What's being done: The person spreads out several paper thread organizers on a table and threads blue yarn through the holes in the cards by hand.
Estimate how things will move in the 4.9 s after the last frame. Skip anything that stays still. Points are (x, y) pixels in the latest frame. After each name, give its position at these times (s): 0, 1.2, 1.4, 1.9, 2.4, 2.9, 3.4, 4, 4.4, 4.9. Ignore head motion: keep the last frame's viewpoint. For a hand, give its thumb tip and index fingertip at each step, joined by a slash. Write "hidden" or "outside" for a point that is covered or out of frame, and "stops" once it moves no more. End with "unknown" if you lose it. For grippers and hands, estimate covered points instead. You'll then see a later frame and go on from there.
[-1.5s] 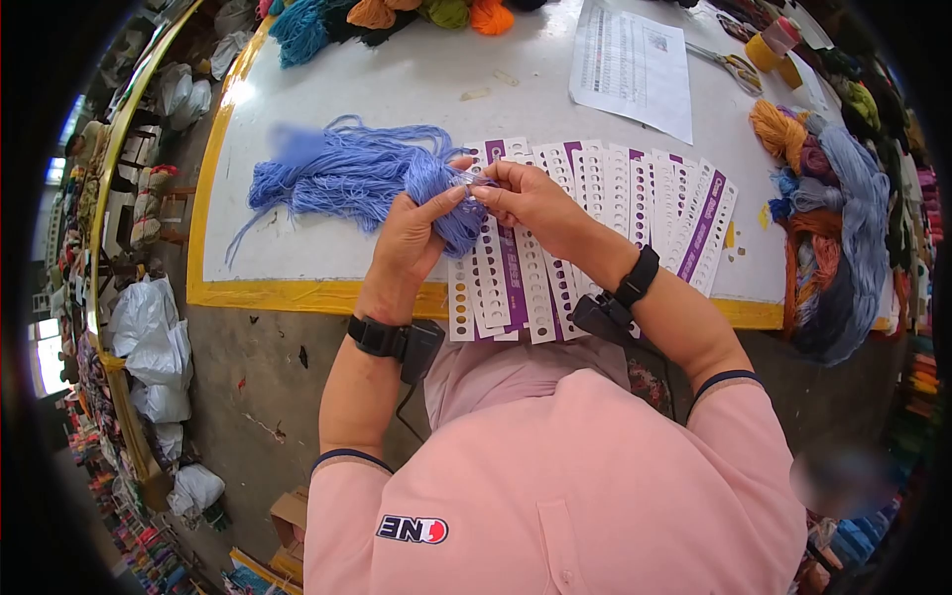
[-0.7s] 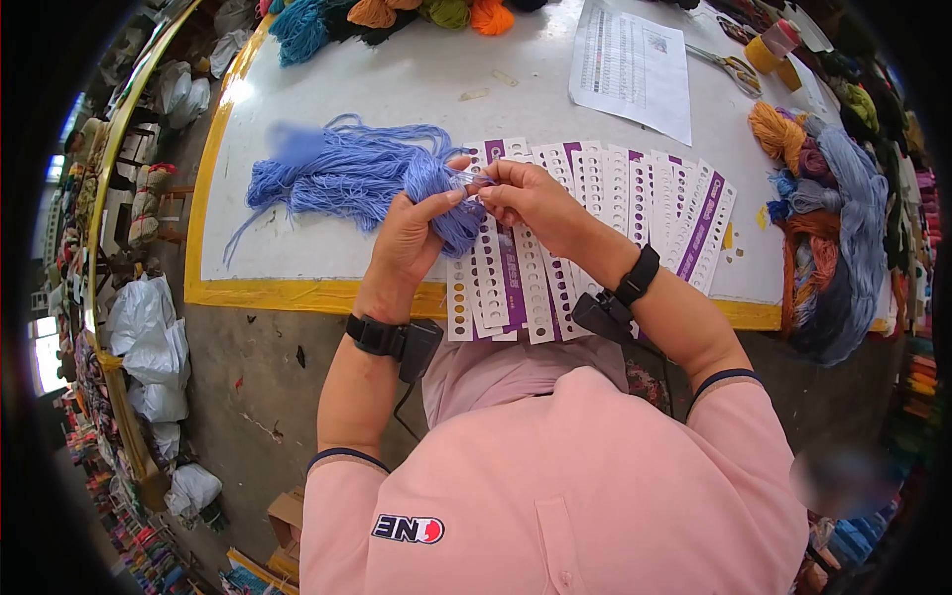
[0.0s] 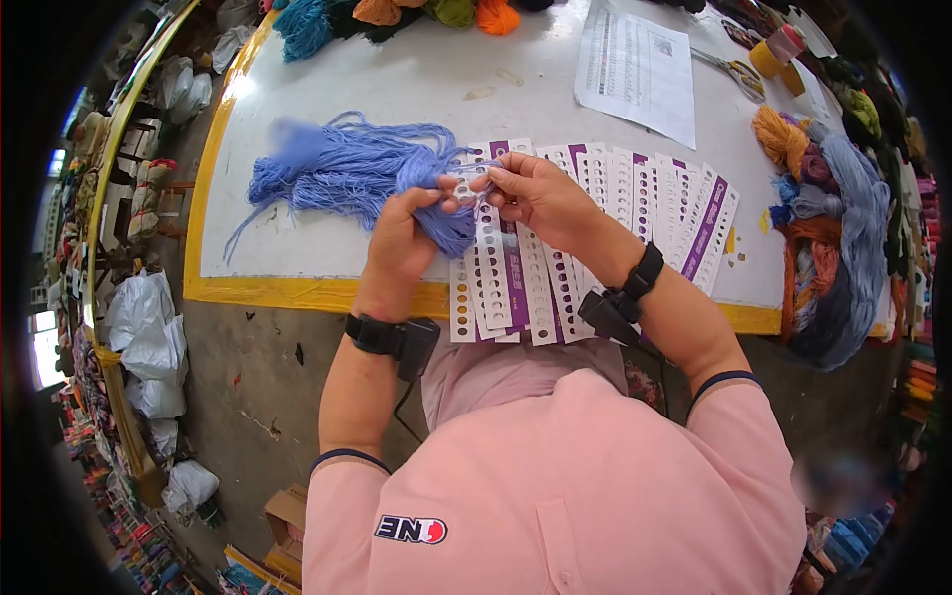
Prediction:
bundle of blue yarn: (364, 174) (365, 161) (385, 149) (383, 151) (387, 148) (330, 165) (366, 173) stops
blue yarn strand: (479, 168) (670, 156) (672, 157) (673, 158) (654, 158) (399, 145) hidden hidden hidden hidden
left hand: (437, 194)/(450, 172) (463, 136)/(479, 144) (490, 149)/(503, 156) (515, 168)/(507, 173) (486, 141)/(488, 148) (242, 112)/(243, 113) (456, 138)/(485, 134) (480, 167)/(488, 146) (471, 169)/(483, 150) (471, 172)/(478, 150)
right hand: (490, 166)/(482, 172) (533, 159)/(537, 159) (533, 161)/(536, 162) (531, 160)/(533, 158) (530, 173)/(535, 168) (526, 172)/(534, 176) (494, 156)/(495, 158) (505, 161)/(499, 170) (499, 163)/(490, 170) (499, 162)/(493, 165)

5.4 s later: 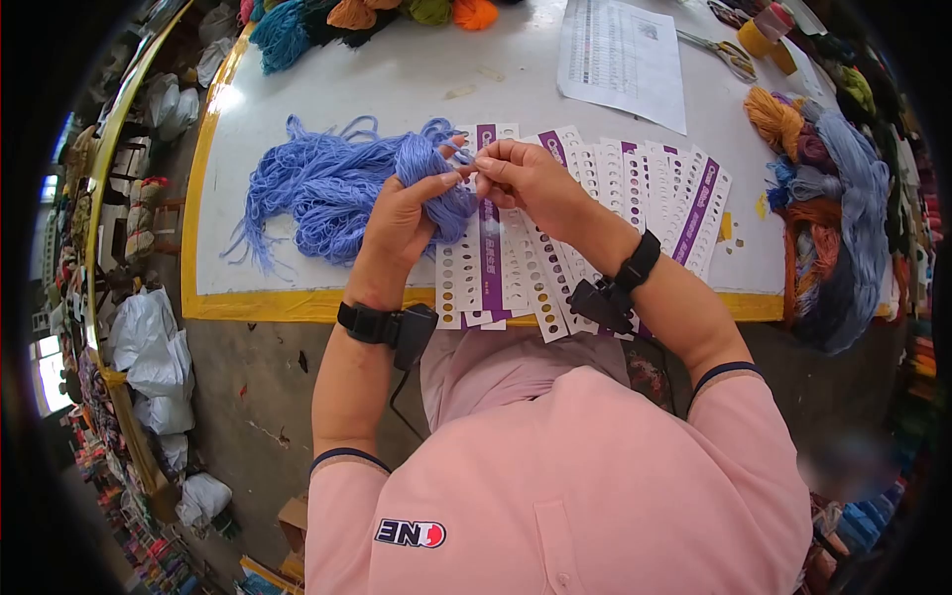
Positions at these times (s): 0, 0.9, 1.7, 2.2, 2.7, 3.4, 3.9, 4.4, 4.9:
bundle of blue yarn: (351, 186) (346, 185) (347, 184) (342, 185) (304, 198) (324, 149) (221, 168) (344, 154) (358, 156)
blue yarn strand: hidden (467, 164) (467, 165) (461, 182) (712, 126) (680, 167) (679, 164) (679, 170) (674, 177)
left hand: (453, 172)/(456, 141) (457, 173)/(459, 146) (456, 174)/(459, 147) (233, 169)/(254, 139) (127, 234)/(132, 230) (206, 45)/(224, 30) unknown
right hand: (480, 159)/(475, 169) (482, 164)/(476, 179) (471, 181)/(472, 186) (528, 180)/(530, 195) (827, 141)/(827, 149) (538, 156)/(533, 168) (532, 158)/(530, 168) (533, 158)/(533, 165) (524, 150)/(523, 156)

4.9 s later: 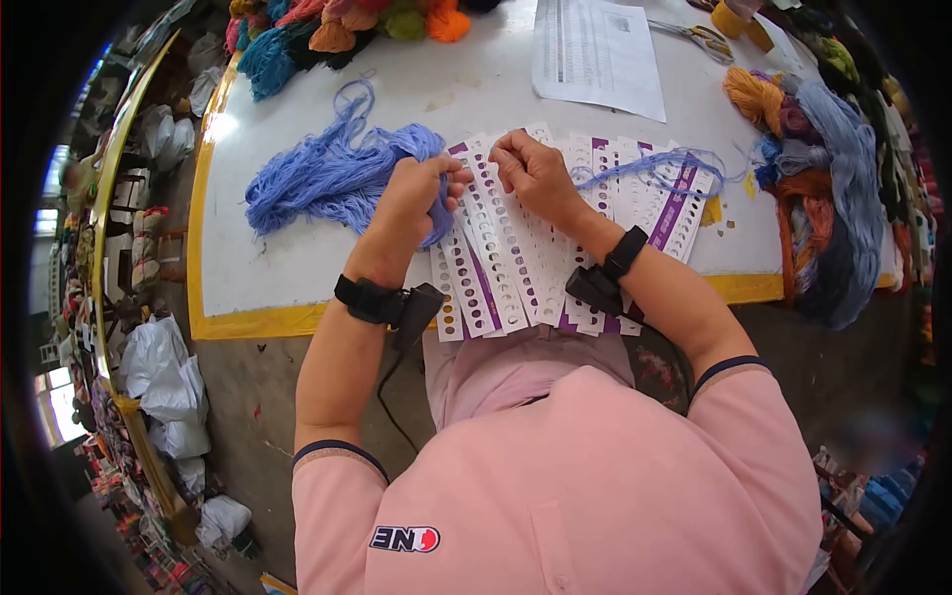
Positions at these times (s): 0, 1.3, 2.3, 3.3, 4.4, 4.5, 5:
bundle of blue yarn: (339, 176) (346, 170) (345, 173) (301, 171) (343, 174) stops
blue yarn strand: (647, 164) (663, 160) (648, 167) (370, 153) hidden hidden hidden
left hand: (451, 157)/(465, 169) (477, 161)/(479, 166) (464, 154)/(458, 162) (226, 132)/(235, 134) (442, 179)/(454, 151) (443, 179)/(454, 152) (450, 172)/(454, 154)
right hand: (495, 154)/(495, 160) (496, 155)/(499, 152) (492, 164)/(497, 161) (489, 163)/(498, 172) (479, 166)/(472, 174) (481, 166)/(476, 175) (475, 178)/(471, 193)

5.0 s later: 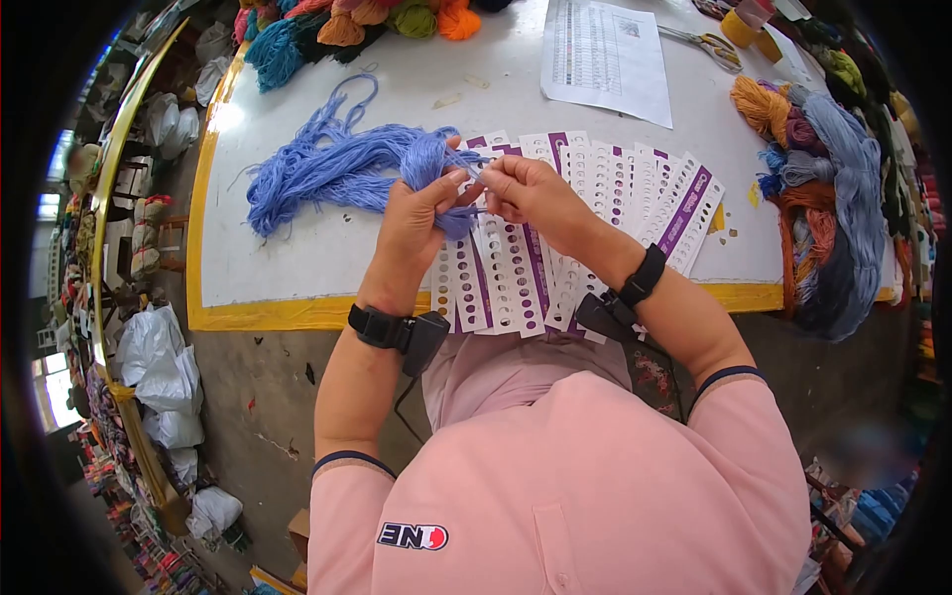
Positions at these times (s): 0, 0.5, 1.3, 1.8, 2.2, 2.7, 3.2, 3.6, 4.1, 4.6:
bundle of blue yarn: (354, 165) (336, 173) (299, 208) (332, 156) (385, 145) stops
blue yarn strand: (474, 167) (552, 129) (757, 200) (705, 157) (683, 156) (674, 156) (668, 155) (670, 164) stops
left hand: (462, 169)/(466, 151) (169, 201)/(175, 200) (119, 244)/(130, 268) (386, 118)/(401, 116) (517, 140)/(521, 147) (512, 165)/(504, 173) (503, 162)/(502, 168) (496, 154)/(493, 159) (478, 143)/(476, 157) (475, 151)/(472, 153)
right hand: (486, 176)/(481, 191) (687, 81)/(692, 102) (892, 200)/(887, 196) (576, 131)/(576, 134) (554, 143)/(555, 149) (531, 154)/(534, 156) (525, 148)/(529, 148) (527, 152)/(532, 154) (528, 155)/(535, 156) (522, 162)/(532, 160)

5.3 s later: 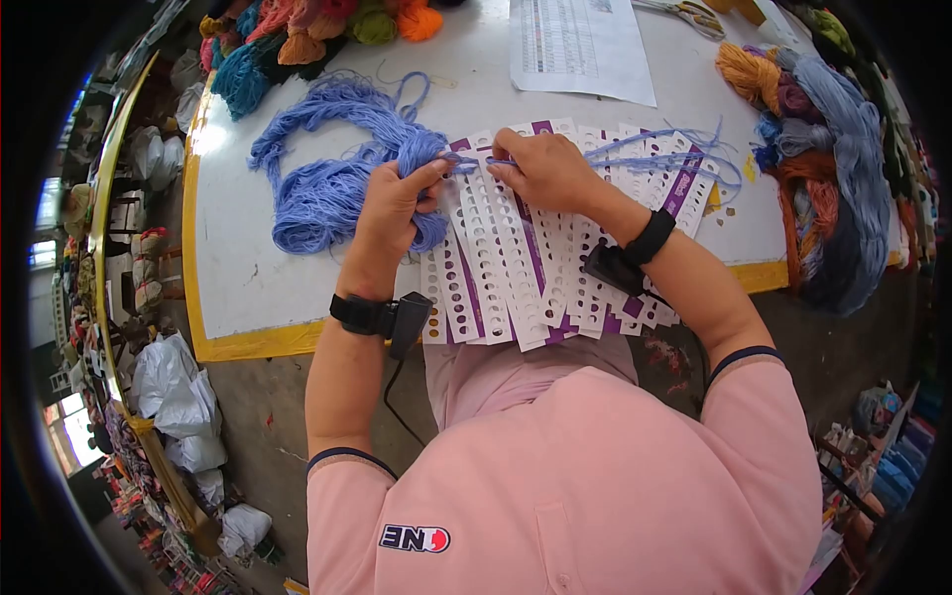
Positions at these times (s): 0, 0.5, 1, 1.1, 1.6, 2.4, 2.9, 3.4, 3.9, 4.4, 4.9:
bundle of blue yarn: (350, 165) (356, 167) (356, 167) (356, 167) (352, 167) (301, 200) (368, 191) (371, 192) (357, 191) stops
stack of white and purple thread organizer cards: (555, 235) (555, 235) (555, 235) (555, 235) (555, 235) (555, 235) (572, 246) (580, 242) (544, 234) (548, 230) (560, 229)
blue yarn strand: (647, 149) (650, 151) (650, 150) (651, 151) (649, 151) (382, 169) hidden hidden hidden hidden hidden
left hand: (447, 166)/(450, 167) (473, 161)/(475, 167) (490, 161)/(489, 163) (493, 165)/(492, 163) (413, 152)/(424, 158) (184, 199)/(190, 195) (489, 200)/(497, 175) (494, 197)/(500, 177) (472, 203)/(480, 177) (459, 207)/(480, 179) (462, 209)/(481, 184)
right hand: (494, 170)/(502, 155) (500, 155)/(503, 158) (503, 148)/(505, 161) (502, 149)/(504, 162) (497, 166)/(505, 159) (501, 164)/(509, 176) (623, 376)/(599, 325) (671, 344)/(666, 306) (566, 263)/(558, 211) (595, 264)/(590, 211) (595, 271)/(587, 219)

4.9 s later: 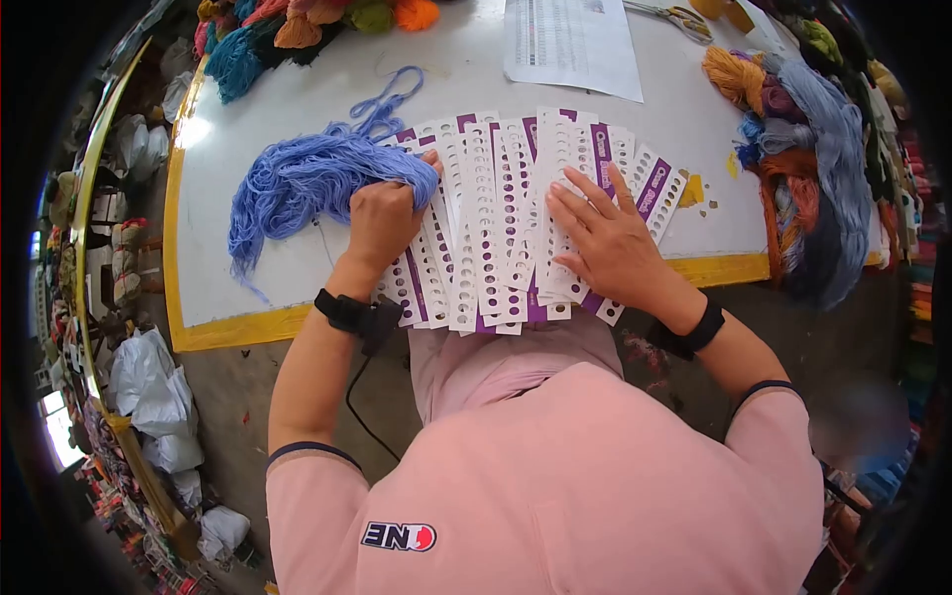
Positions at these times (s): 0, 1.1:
right hand: (557, 261)/(549, 206) (471, 215)/(455, 162)

